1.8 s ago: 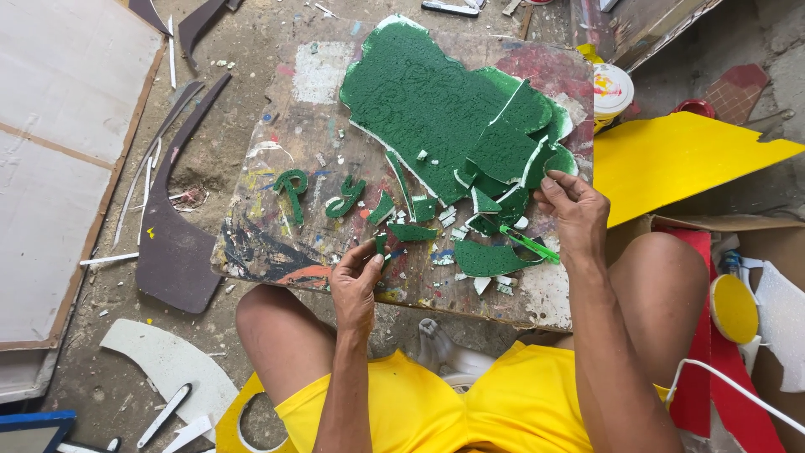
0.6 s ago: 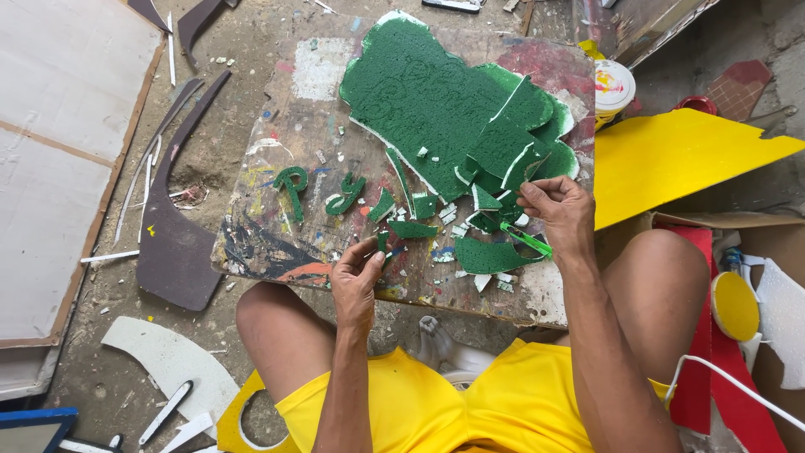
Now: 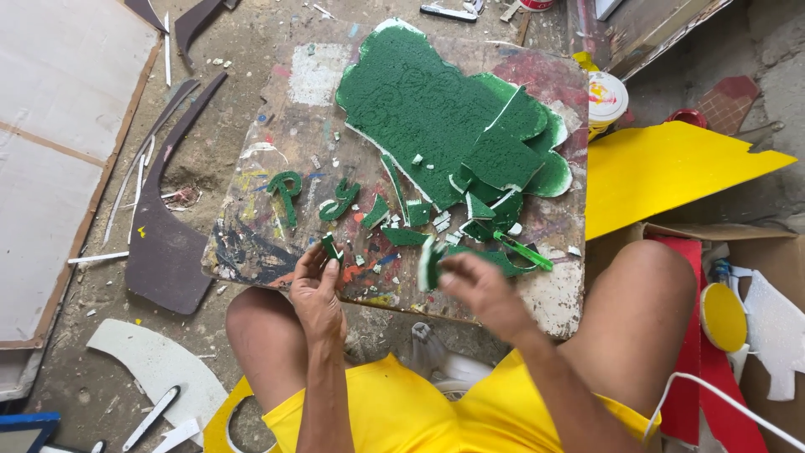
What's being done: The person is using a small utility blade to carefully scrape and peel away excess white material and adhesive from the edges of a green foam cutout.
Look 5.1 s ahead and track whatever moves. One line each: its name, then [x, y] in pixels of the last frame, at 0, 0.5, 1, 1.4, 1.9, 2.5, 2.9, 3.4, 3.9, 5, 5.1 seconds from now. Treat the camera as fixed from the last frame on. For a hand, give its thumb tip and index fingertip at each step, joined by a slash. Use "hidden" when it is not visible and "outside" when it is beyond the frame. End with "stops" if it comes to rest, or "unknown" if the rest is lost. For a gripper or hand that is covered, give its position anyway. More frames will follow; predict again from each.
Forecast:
tiny green foam piece: [331, 248] [350, 247] [371, 245] [372, 246] [330, 243] [367, 255] [447, 267] [447, 214] [448, 225] [452, 211] [456, 213]
small green and white foam wedge: [478, 208] [478, 208] [507, 147] [592, 143] [480, 184] [476, 205] [473, 219] stops
left hand: [333, 261]/[319, 245] [351, 260]/[338, 242] [371, 259]/[365, 243] [373, 261]/[367, 244] [335, 257]/[322, 242] [368, 269]/[357, 252] [450, 291]/[440, 266] [464, 241]/[454, 229] [443, 230]/[444, 211] [451, 219]/[452, 211] [453, 220]/[458, 216]
right hand: [442, 280]/[438, 266] [445, 278]/[436, 269] [504, 165]/[518, 150] [582, 155]/[596, 156] [487, 196]/[491, 187] [457, 234]/[462, 223] [452, 274]/[449, 262] [522, 223]/[526, 220] [488, 241]/[492, 237] [484, 238]/[481, 232] [482, 241]/[479, 233]

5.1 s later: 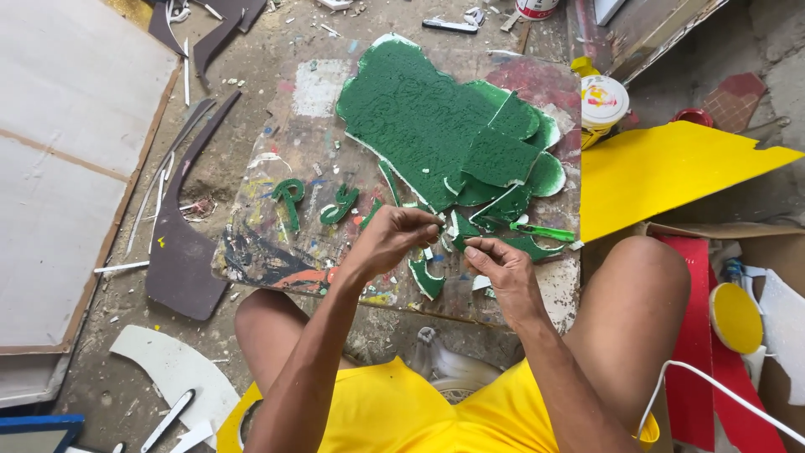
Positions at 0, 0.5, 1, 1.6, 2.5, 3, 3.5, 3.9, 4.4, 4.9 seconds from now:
green utility knife: [546, 233] [546, 233] [546, 233] [546, 233] [546, 233] [546, 233] [521, 232] [567, 148] [551, 174] [471, 253]
square green foam cutout: [499, 160] [499, 160] [499, 160] [499, 160] [499, 160] [499, 160] [499, 160] [499, 160] [507, 157] [451, 187]
broad pointed green foam scrap with white back: [536, 249] [536, 249] [487, 254] [487, 252] [487, 240] [499, 261] stops
small triangular green foam scrap: [371, 214] [371, 214] [373, 215] [375, 216] [381, 241] [378, 244] [382, 232] [375, 231] [375, 231] hidden
left hand: [437, 231]/[443, 227] [433, 234]/[437, 228] [390, 237]/[386, 224] [374, 226]/[373, 214] [390, 255]/[373, 247] [422, 261]/[422, 255] [390, 243]/[387, 238] [432, 260]/[386, 209] [447, 277]/[405, 231] [436, 223]/[404, 195]
right hand: [468, 251]/[467, 243] [472, 249]/[470, 241] [496, 240]/[496, 232] [493, 244]/[501, 232] [485, 245]/[488, 236] [496, 248]/[488, 235] [536, 239]/[527, 225] [569, 158]/[569, 149] [536, 163]/[544, 163] [455, 232]/[468, 234]

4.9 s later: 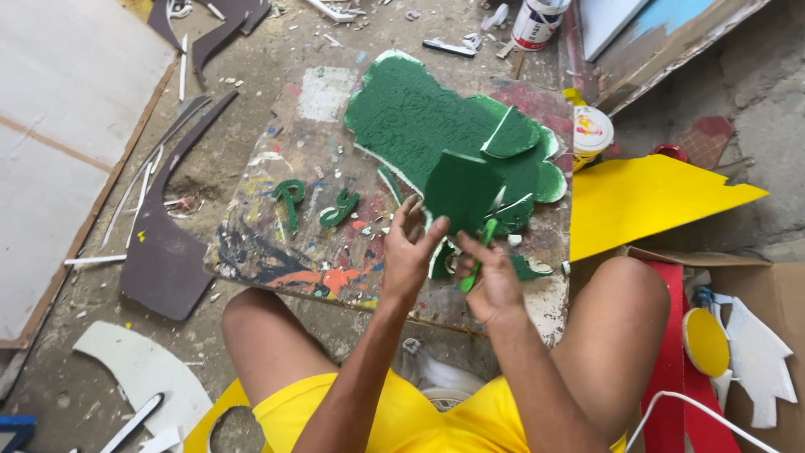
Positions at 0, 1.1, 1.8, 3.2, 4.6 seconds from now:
green utility knife: [479, 255] [433, 260] [535, 262] [549, 270] [540, 327]
square green foam cutout: [462, 193] [386, 268] [378, 250] [370, 248] [370, 248]
broad pointed green foam scrap with white back: [527, 269] [527, 269] [504, 269] [477, 214] [477, 214]
left hand: [447, 225]/[414, 197] [393, 257]/[386, 247] [377, 245]/[359, 220] [501, 283]/[498, 270] [497, 283]/[497, 272]
right hand: [463, 236]/[475, 238] [427, 272]/[422, 266] [522, 288]/[528, 256] [558, 274]/[547, 274] [512, 275]/[514, 300]

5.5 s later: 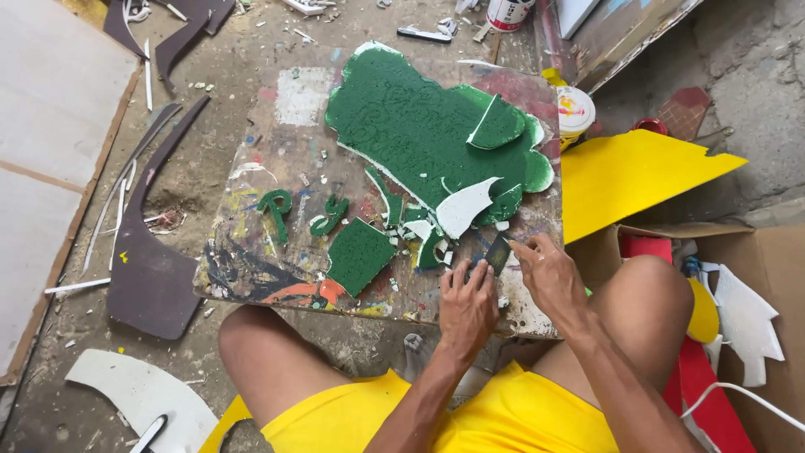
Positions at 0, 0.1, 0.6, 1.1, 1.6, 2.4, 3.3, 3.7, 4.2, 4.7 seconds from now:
green utility knife: [518, 247] [514, 252] [515, 280] [516, 310] [517, 343] [424, 247] [412, 247] [404, 243] [406, 249] [410, 258]
square green foam cutout: [360, 255] [360, 255] [360, 255] [360, 255] [361, 254] [386, 255] stops
left hand: [490, 283]/[490, 268] [489, 283]/[489, 269] [493, 286]/[492, 268] [488, 290]/[488, 271] [375, 271]/[318, 241] [390, 266]/[383, 241] stops
right hand: [528, 258]/[510, 247] [518, 261]/[505, 258] [503, 267]/[506, 265] [511, 310]/[508, 295] [486, 279]/[485, 285] [431, 259]/[427, 235] [426, 264]/[410, 248] [420, 255]/[407, 244] [421, 257]/[413, 249] [419, 265]/[413, 253]

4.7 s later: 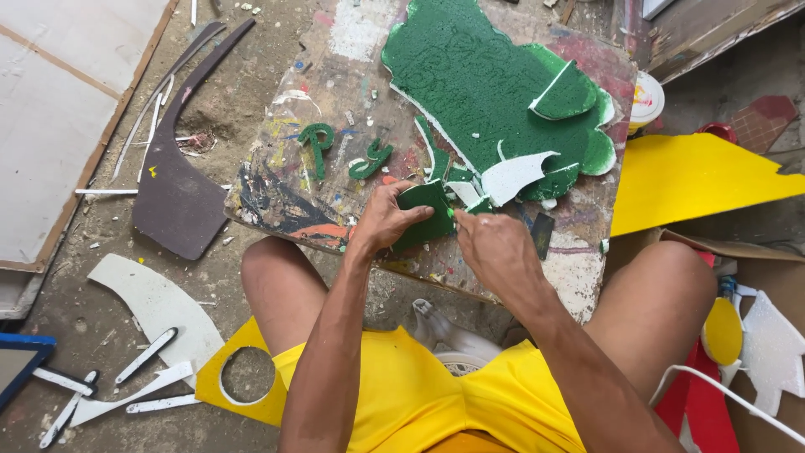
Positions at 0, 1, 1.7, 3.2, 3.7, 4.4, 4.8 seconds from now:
green utility knife: [453, 215] [465, 220] [460, 216] [454, 220] [460, 220] [467, 194] [461, 190]
square green foam cutout: [425, 213] [424, 210] [425, 212] [424, 214] [424, 213] [436, 238] [441, 239]
left hand: [432, 215]/[429, 198] [432, 213]/[429, 194] [433, 216]/[432, 189] [436, 217]/[434, 183] [435, 217]/[435, 184] [445, 242]/[438, 212] [448, 243]/[440, 214]
right hand: [463, 223]/[457, 211] [479, 220]/[475, 214] [474, 228]/[464, 215] [473, 228]/[456, 218] [480, 224]/[471, 216] [458, 213]/[466, 188] [460, 201]/[465, 191]

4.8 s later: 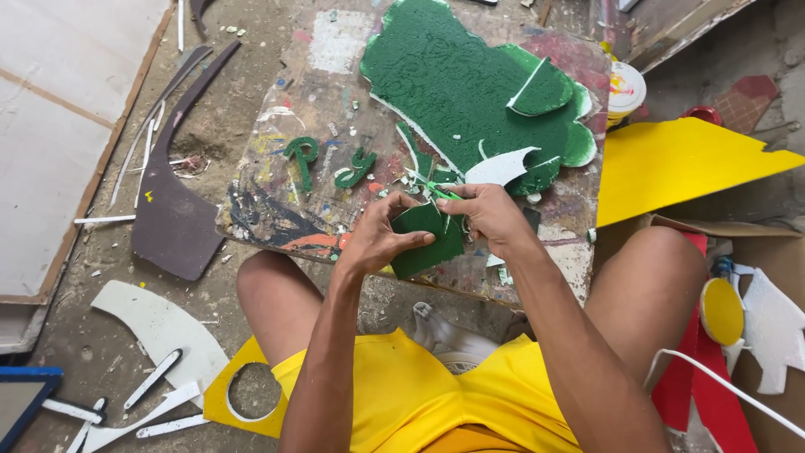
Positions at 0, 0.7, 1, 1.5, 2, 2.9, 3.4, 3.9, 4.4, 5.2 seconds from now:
green utility knife: [441, 191] [442, 205] [441, 212] [431, 216] [472, 178] [429, 202] [427, 198] [428, 204] [419, 195] [442, 229]
square green foam cutout: [426, 240] [403, 206] [403, 206] [403, 209] [416, 206] [404, 222] [405, 219] stops
left hand: [431, 244]/[422, 216] [414, 209]/[410, 193] [410, 208]/[410, 195] [410, 211]/[412, 200] [421, 212]/[416, 197] [419, 208]/[404, 199] stops
right hand: [440, 202]/[446, 192] [456, 223]/[448, 205] [456, 235]/[446, 215] [450, 231]/[434, 217] [483, 198]/[478, 173] [445, 223]/[431, 202] [444, 217]/[432, 195] [446, 222]/[434, 203] [436, 211]/[424, 195] [455, 254]/[444, 231]

